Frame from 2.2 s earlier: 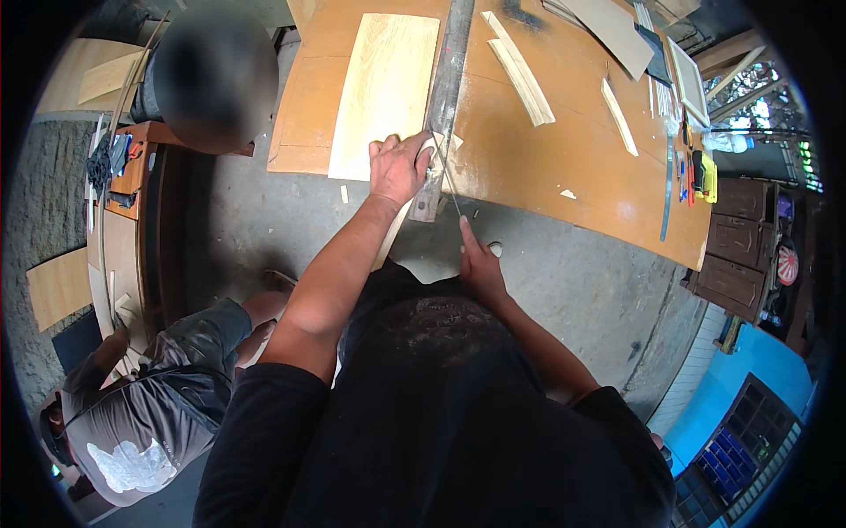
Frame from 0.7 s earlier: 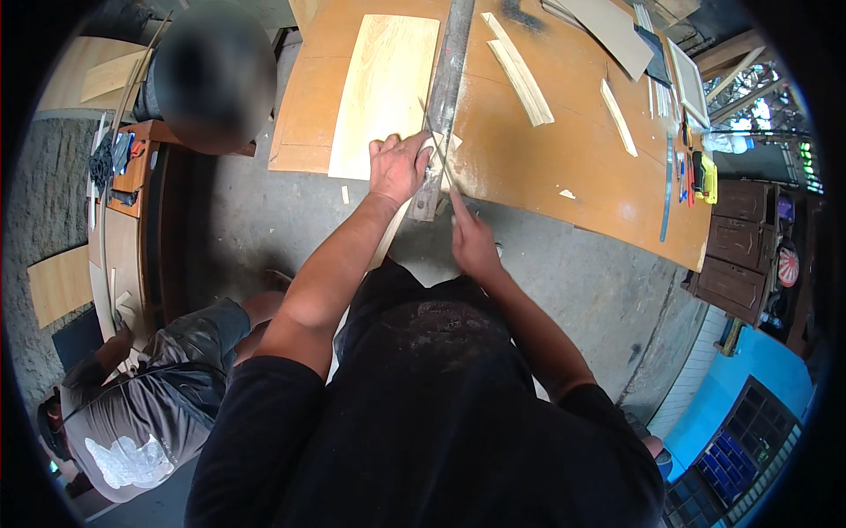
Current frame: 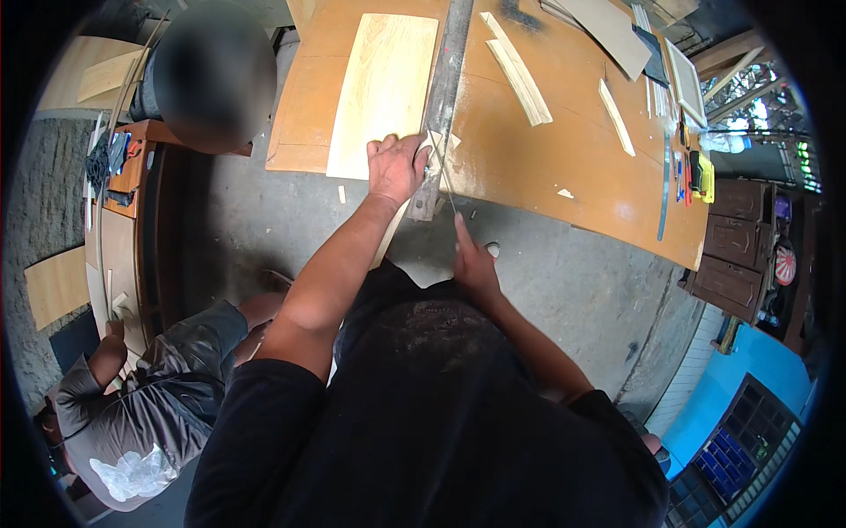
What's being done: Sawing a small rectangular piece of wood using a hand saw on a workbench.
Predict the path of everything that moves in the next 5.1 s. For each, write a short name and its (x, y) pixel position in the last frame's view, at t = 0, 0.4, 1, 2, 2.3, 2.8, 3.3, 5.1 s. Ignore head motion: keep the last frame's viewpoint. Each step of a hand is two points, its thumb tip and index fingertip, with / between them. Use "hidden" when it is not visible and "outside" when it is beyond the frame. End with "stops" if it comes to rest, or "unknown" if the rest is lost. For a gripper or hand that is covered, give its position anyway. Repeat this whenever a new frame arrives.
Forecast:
narrow-bladed hand saw: (448, 189) (438, 153) (441, 160) (436, 136) (447, 151) (436, 142) (442, 164) (437, 144)
mitred wooden strip: (394, 227) (392, 226) (397, 220) (399, 222) (406, 212) (405, 219) (401, 228) (402, 228)
right hand: (459, 246)/(458, 211) (452, 218)/(452, 183) (454, 228)/(453, 193) (451, 204)/(450, 167) (458, 219)/(460, 181) (454, 204)/(452, 170) (452, 227)/(453, 191) (457, 219)/(455, 184)

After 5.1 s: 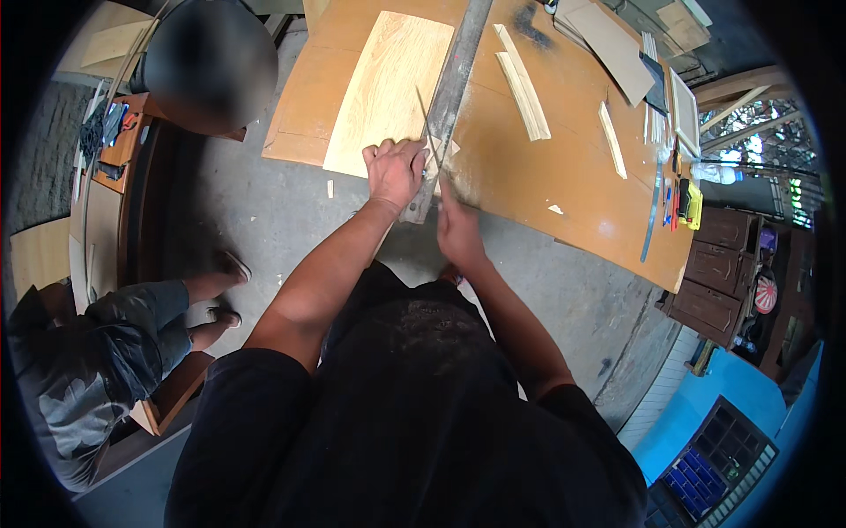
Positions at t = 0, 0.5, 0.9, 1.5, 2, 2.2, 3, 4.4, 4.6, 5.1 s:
narrow-bladed hand saw: (432, 148) (434, 156) (443, 204) (443, 198) (446, 199) (432, 142) (444, 196) (433, 141) (440, 178) (436, 169)
right hand: (445, 223)/(446, 189) (444, 228)/(446, 192) (449, 262)/(453, 228) (449, 255)/(452, 222) (453, 261)/(456, 226) (444, 210)/(446, 176) (449, 252)/(452, 218) (442, 208)/(447, 171) (447, 245)/(451, 209) (445, 236)/(447, 203)

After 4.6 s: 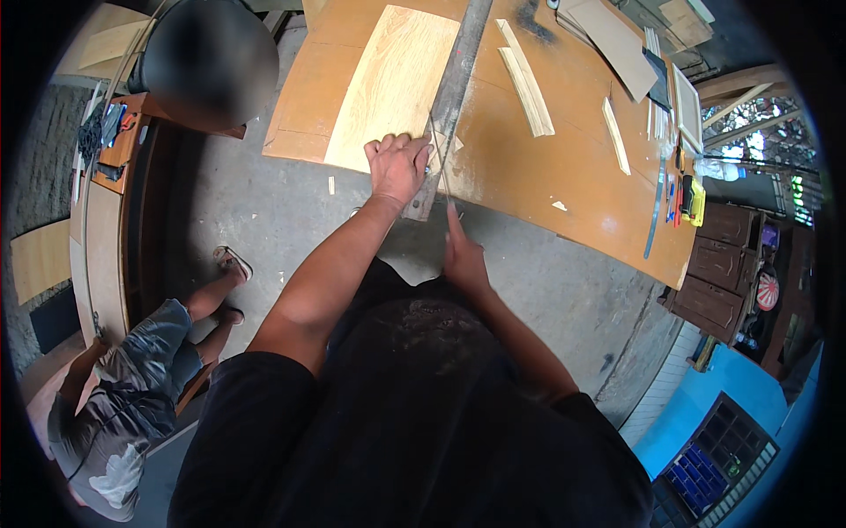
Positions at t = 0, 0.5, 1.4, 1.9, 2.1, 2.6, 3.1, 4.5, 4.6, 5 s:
narrow-bladed hand saw: (444, 174) (441, 165) (437, 136) (438, 144) (446, 186) (438, 165) (431, 162) (451, 185) (443, 167) (453, 197)
mitred wooden strip: (393, 226) (390, 226) (393, 223) (393, 226) (391, 224) (378, 228) (372, 221) (403, 182) stops
left hand: (427, 151)/(428, 140) (426, 150)/(426, 141) (428, 148)/(429, 139) (429, 148)/(430, 138) (425, 149)/(426, 138) (420, 150)/(422, 138) (415, 146)/(416, 134) (399, 199)/(396, 213) stops
right hand: (452, 242)/(456, 206) (450, 233)/(451, 200) (448, 204)/(451, 168) (448, 214)/(453, 178) (451, 250)/(456, 215) (448, 232)/(455, 196) (435, 230)/(442, 192) (457, 244)/(462, 211) (452, 227)/(454, 192) (462, 256)/(463, 225)

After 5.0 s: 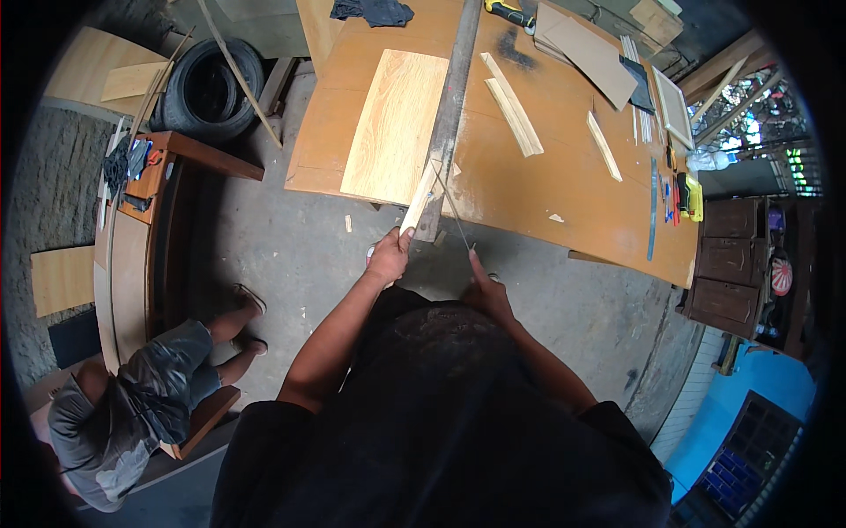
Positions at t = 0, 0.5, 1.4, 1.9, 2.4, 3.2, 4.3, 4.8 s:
narrow-bladed hand saw: (459, 222) (442, 205) (445, 211) (448, 216) (449, 220) (435, 171) (452, 214) (451, 215)
right hand: (472, 275)/(470, 247) (460, 257)/(459, 226) (458, 262)/(458, 230) (459, 266)/(460, 235) (460, 269)/(459, 238) (448, 230)/(448, 197) (459, 262)/(461, 231) (461, 263)/(459, 232)

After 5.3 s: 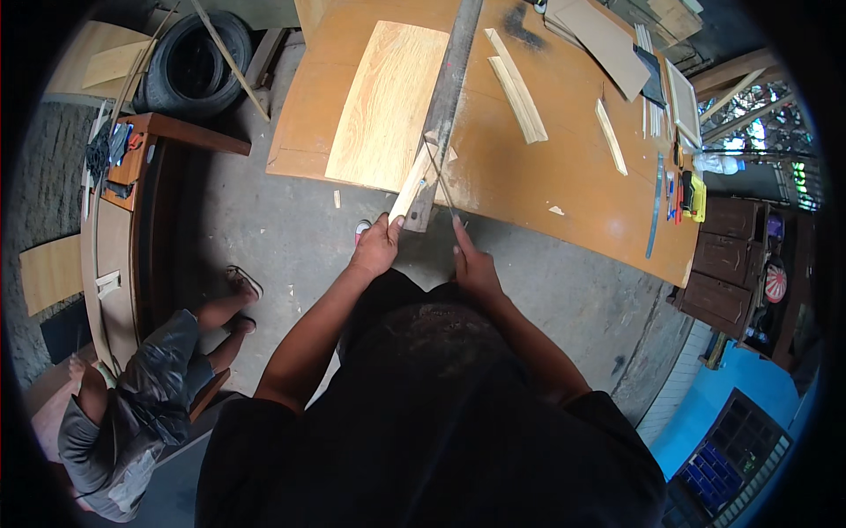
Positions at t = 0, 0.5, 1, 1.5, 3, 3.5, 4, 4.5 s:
narrow-bladed hand saw: (447, 193) (445, 202) (439, 175) (439, 175) (435, 164) (437, 159) (437, 159) (436, 145)
right hand: (455, 248)/(456, 214) (453, 257)/(455, 224) (450, 230)/(450, 200) (449, 230)/(450, 200) (445, 218)/(446, 188) (444, 214)/(446, 183) (446, 215)/(447, 184) (443, 201)/(446, 170)

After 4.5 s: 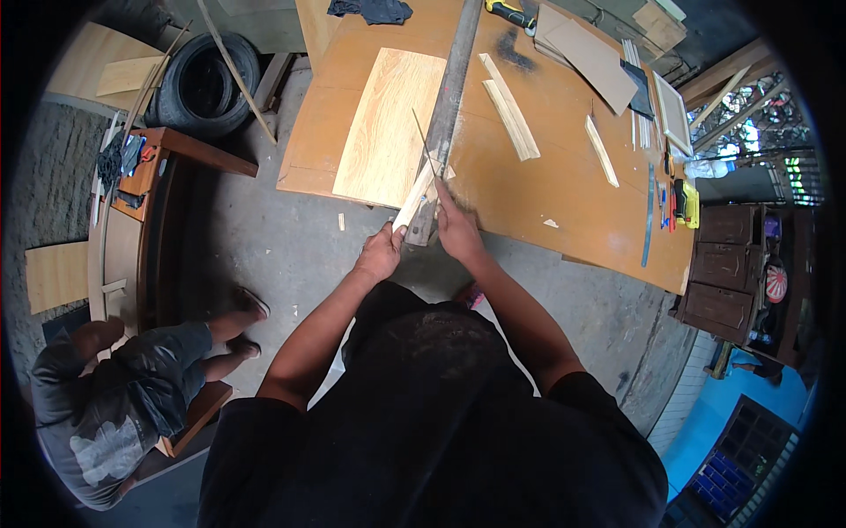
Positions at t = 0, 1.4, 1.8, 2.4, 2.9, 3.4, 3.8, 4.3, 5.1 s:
narrow-bladed hand saw: (431, 164) (491, 168) (479, 148) stops
mitred wooden strip: (408, 211) (349, 164) (378, 158) (557, 186) (575, 181) stops
left hand: (402, 228)/(394, 231) (359, 196)/(376, 201) (393, 182)/(407, 170) (288, 196)/(296, 190) (361, 249)/(367, 245) (341, 290)/(345, 288) (344, 296)/(348, 294) (348, 301)/(350, 300) (337, 320)/(337, 319)
right hand: (440, 219)/(442, 189) (494, 212)/(501, 182) (438, 236)/(429, 216) (556, 224)/(557, 220) (464, 179)/(466, 160) (450, 170)/(455, 162) (448, 162)/(437, 139) (452, 207)/(440, 186) (454, 225)/(438, 207)

